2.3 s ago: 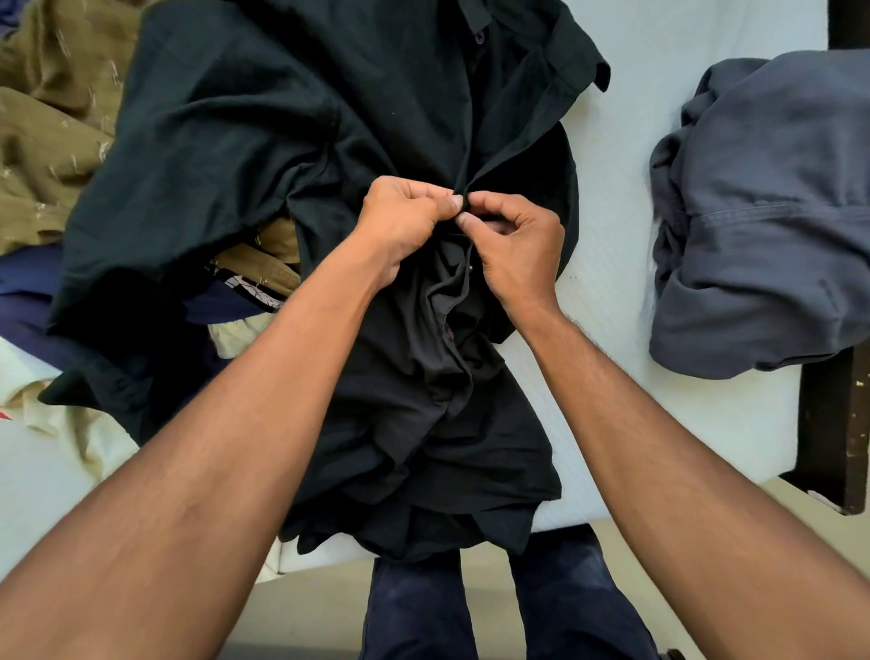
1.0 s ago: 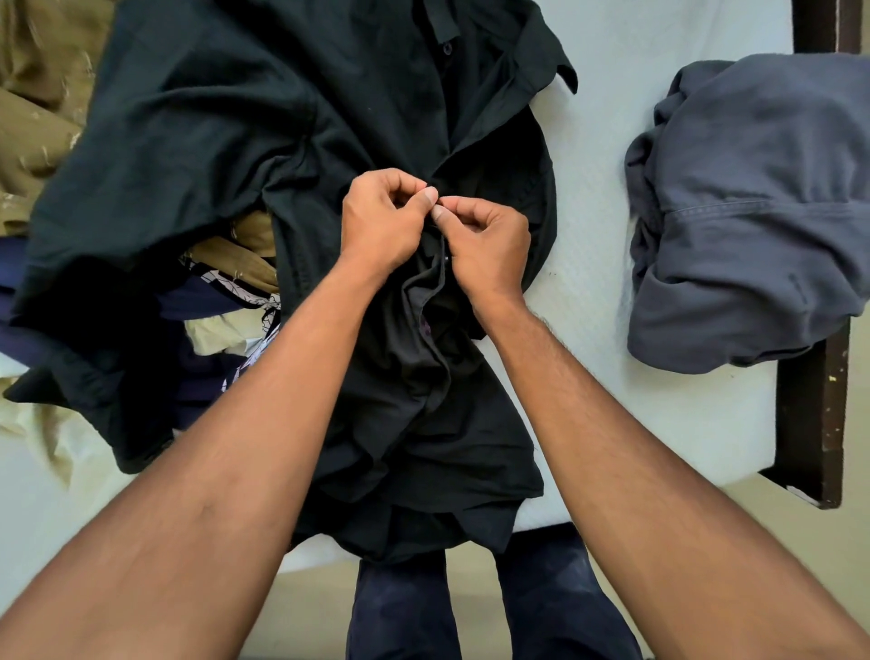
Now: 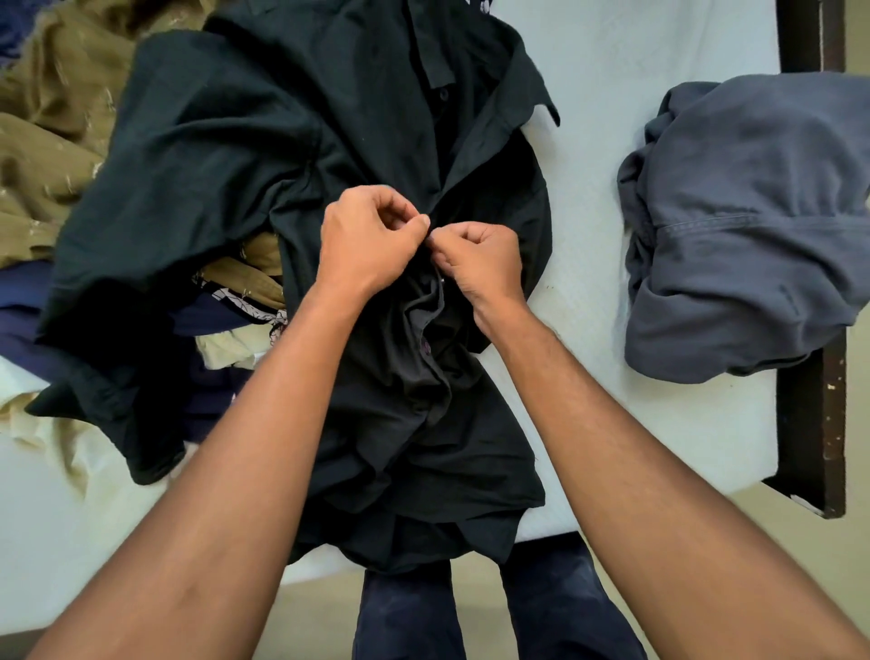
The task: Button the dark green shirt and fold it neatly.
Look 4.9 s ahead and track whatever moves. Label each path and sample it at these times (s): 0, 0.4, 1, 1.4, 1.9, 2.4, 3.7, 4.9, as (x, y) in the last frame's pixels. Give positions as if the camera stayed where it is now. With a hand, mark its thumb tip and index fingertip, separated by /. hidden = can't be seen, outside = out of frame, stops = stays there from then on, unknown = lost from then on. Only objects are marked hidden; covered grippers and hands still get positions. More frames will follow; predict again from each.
dark green button-up shirt: (347, 252) (343, 259) (353, 255) (370, 249) (356, 257) (365, 259) (369, 251) (361, 261)
left hand: (426, 209)/(419, 210) (437, 183)/(434, 176) (425, 156)/(384, 129) (425, 102)/(413, 111) (428, 74)/(431, 86) (435, 96)/(409, 99) (434, 124)/(430, 96) (456, 137)/(451, 147)
right hand: (426, 244)/(431, 260) (431, 230)/(435, 233) (507, 164)/(512, 169) (547, 155)/(553, 197) (493, 173)/(492, 165) (528, 107)/(532, 117) (463, 130)/(478, 150) (491, 142)/(489, 148)

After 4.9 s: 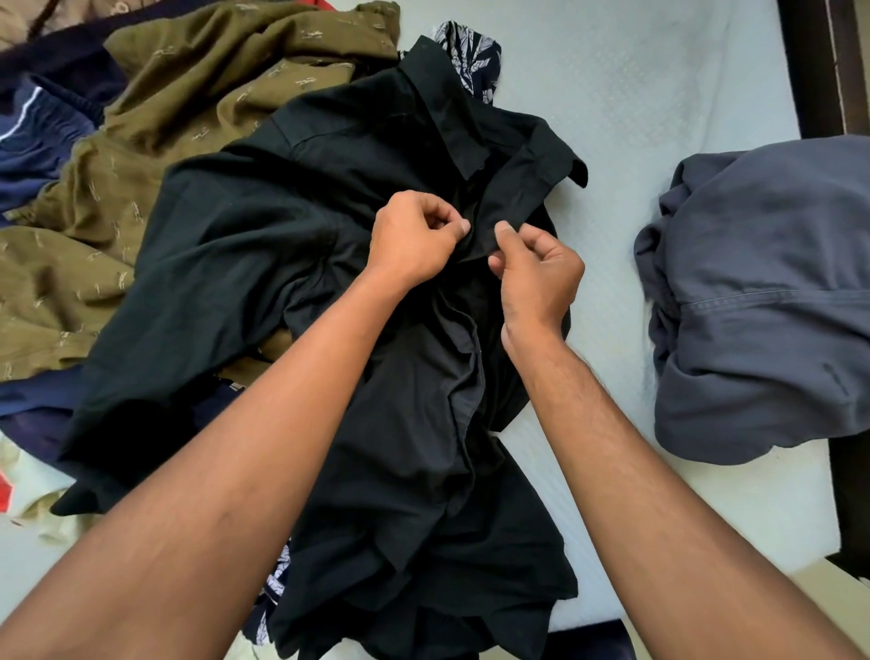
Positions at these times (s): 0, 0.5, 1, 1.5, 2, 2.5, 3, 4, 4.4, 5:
left hand: (465, 221)/(460, 230) (469, 211)/(469, 216) (472, 207)/(471, 215) (462, 208)/(462, 212) (468, 213)/(464, 219) (465, 212)/(471, 217) (467, 212)/(469, 216) (465, 221)/(473, 220) (472, 213)/(477, 231) (460, 214)/(467, 218)
right hand: (500, 227)/(499, 232) (486, 220)/(473, 226) (494, 228)/(487, 224) (483, 215)/(479, 226) (483, 222)/(479, 233) (482, 222)/(479, 247) (477, 222)/(479, 253) (476, 225)/(478, 218) (478, 219)/(476, 218) (471, 225)/(477, 214)

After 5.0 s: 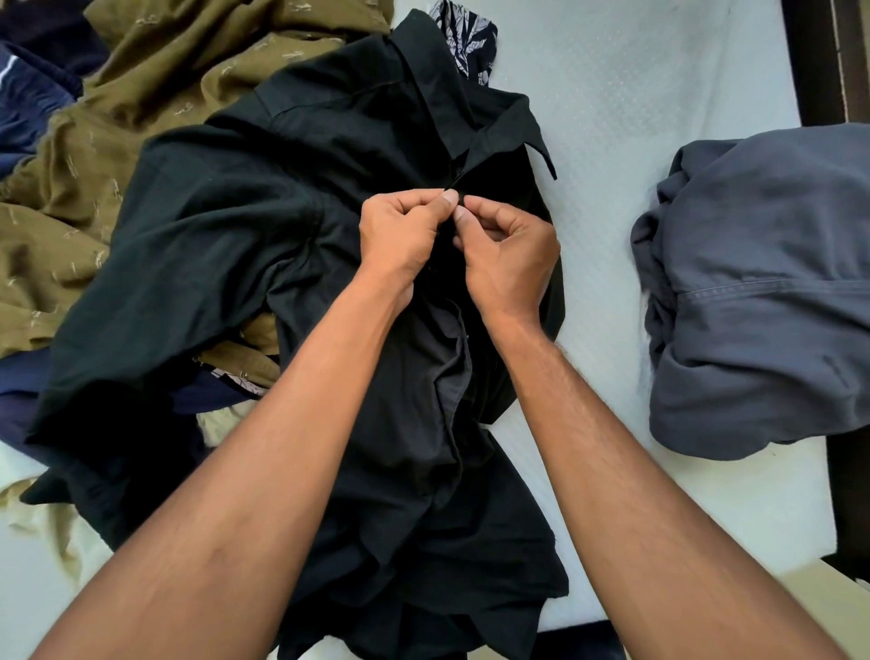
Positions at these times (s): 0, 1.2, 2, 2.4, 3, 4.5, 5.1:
left hand: (452, 197)/(458, 201) (457, 203)/(459, 203) (448, 213)/(451, 209) (438, 221)/(436, 212) (446, 225)/(428, 218) (464, 195)/(465, 200) (447, 141)/(476, 131)
right hand: (463, 209)/(470, 198) (473, 214)/(466, 216) (466, 209)/(455, 209) (460, 217)/(454, 216) (466, 227)/(472, 215) (503, 169)/(492, 204) (535, 178)/(539, 159)

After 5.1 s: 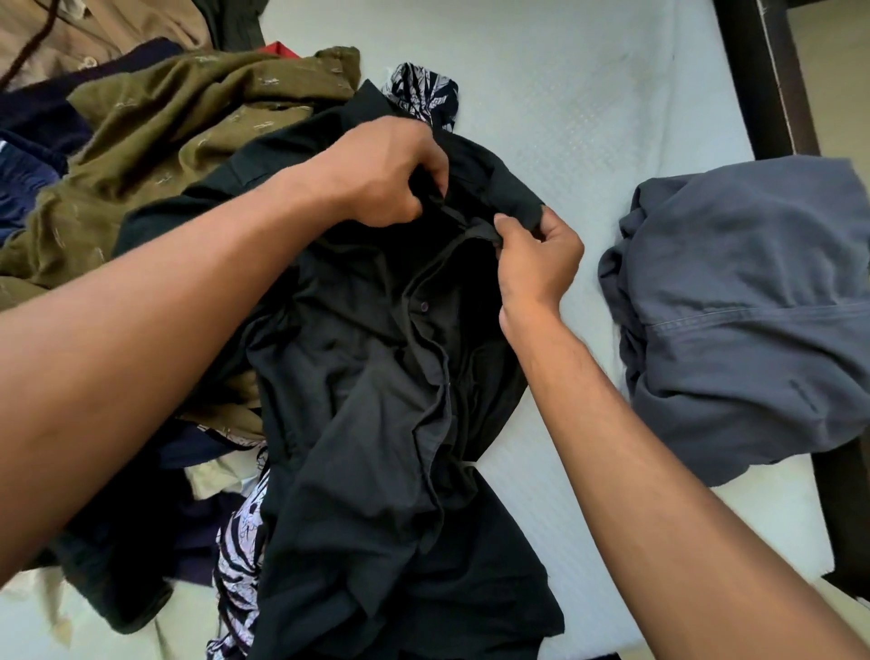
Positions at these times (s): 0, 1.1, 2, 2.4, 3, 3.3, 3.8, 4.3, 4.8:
left hand: (412, 196)/(440, 185) (407, 201)/(411, 204) (393, 173)/(395, 162) (395, 138)/(385, 149) (456, 156)/(444, 154) (452, 158)/(440, 156) (457, 168)/(450, 161) (455, 197)/(478, 199) (478, 205)/(488, 210)
right hand: (500, 224)/(502, 206) (486, 193)/(473, 184) (495, 207)/(486, 200) (515, 167)/(510, 173) (473, 196)/(473, 189) (524, 176)/(530, 184) (485, 198)/(501, 196) (497, 209)/(501, 206) (533, 213)/(503, 201)

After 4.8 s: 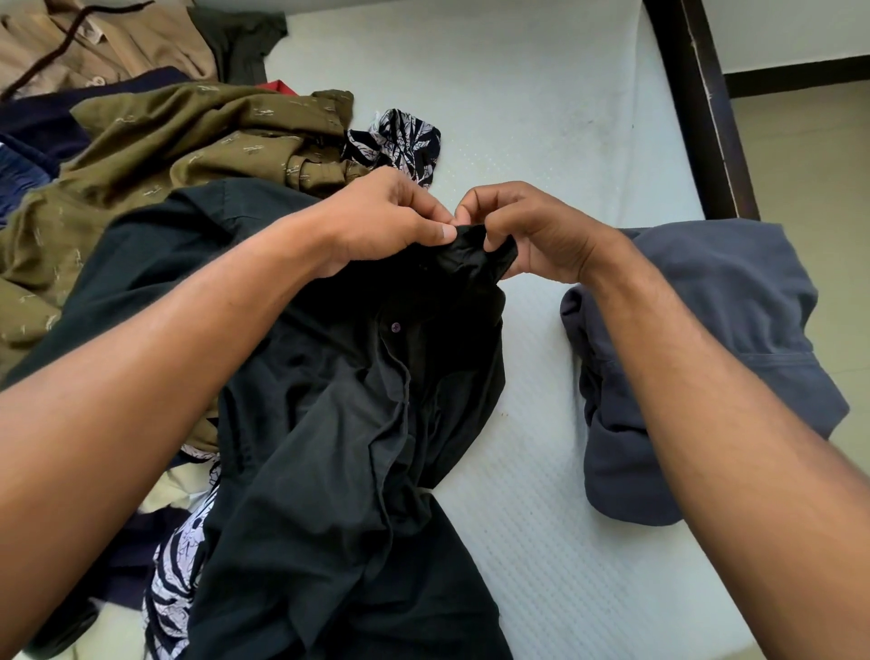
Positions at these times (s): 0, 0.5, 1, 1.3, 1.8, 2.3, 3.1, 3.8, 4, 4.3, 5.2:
left hand: (444, 236)/(453, 241) (438, 235)/(439, 229) (424, 223)/(412, 217) (437, 213)/(414, 215) (408, 207)/(413, 212) (424, 221)/(421, 215) (430, 224)/(434, 240) (428, 246)/(432, 258) (437, 237)/(438, 255) (444, 259)/(438, 281) (415, 273)/(405, 263)
right hand: (495, 248)/(468, 235) (456, 230)/(455, 226) (455, 230)/(453, 228) (454, 223)/(452, 227) (453, 234)/(447, 234) (439, 213)/(441, 198) (446, 215)/(442, 214) (433, 243)/(432, 222) (443, 238)/(444, 219) (449, 266)/(444, 256) (438, 297)/(437, 294)

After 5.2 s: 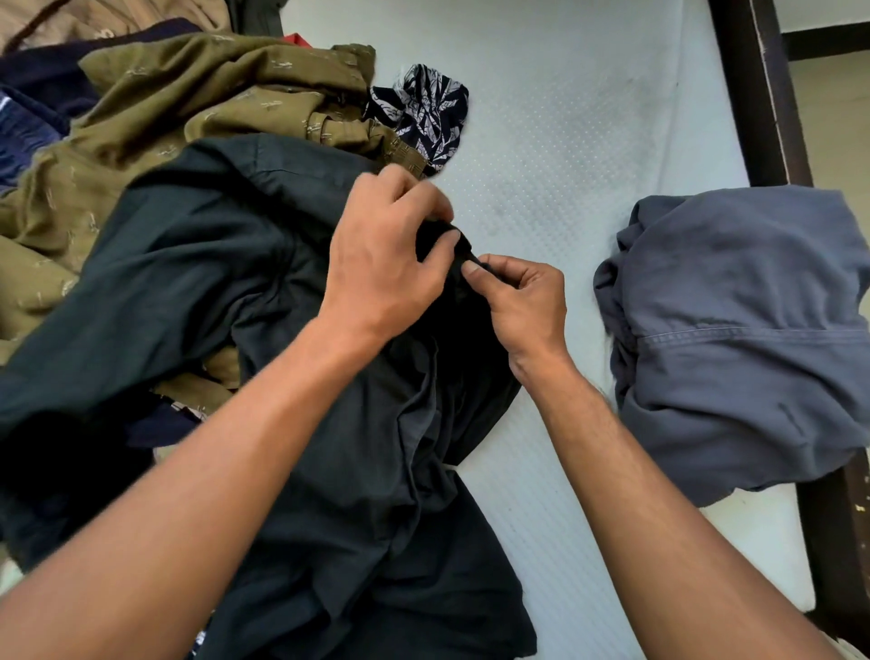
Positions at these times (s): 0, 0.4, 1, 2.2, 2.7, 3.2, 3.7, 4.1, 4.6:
left hand: (447, 238)/(436, 227) (456, 263)/(441, 250) (436, 268)/(440, 280) (438, 284)/(445, 264) (438, 285)/(440, 267) (431, 287)/(437, 270) (437, 285)/(442, 269) (434, 283)/(440, 266) (438, 287)/(438, 280)
right hand: (467, 266)/(467, 263) (467, 266)/(464, 266) (452, 278)/(450, 275) (458, 278)/(452, 278) (452, 291)/(448, 286) (454, 277)/(449, 300) (454, 287)/(454, 285) (451, 286)/(449, 287) (452, 294)/(446, 289)

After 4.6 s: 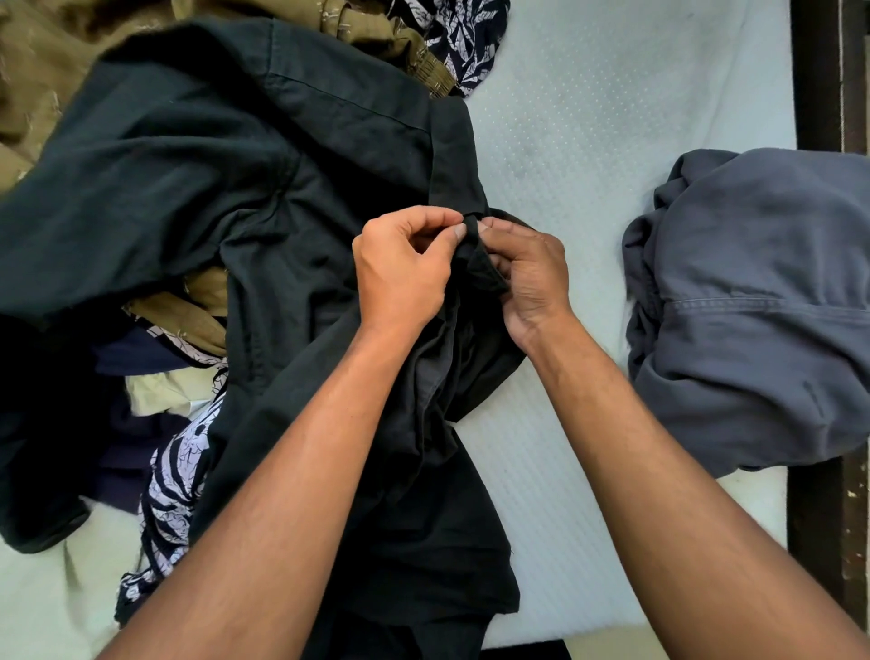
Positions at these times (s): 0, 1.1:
left hand: (458, 226)/(458, 218) (450, 244)/(452, 243)

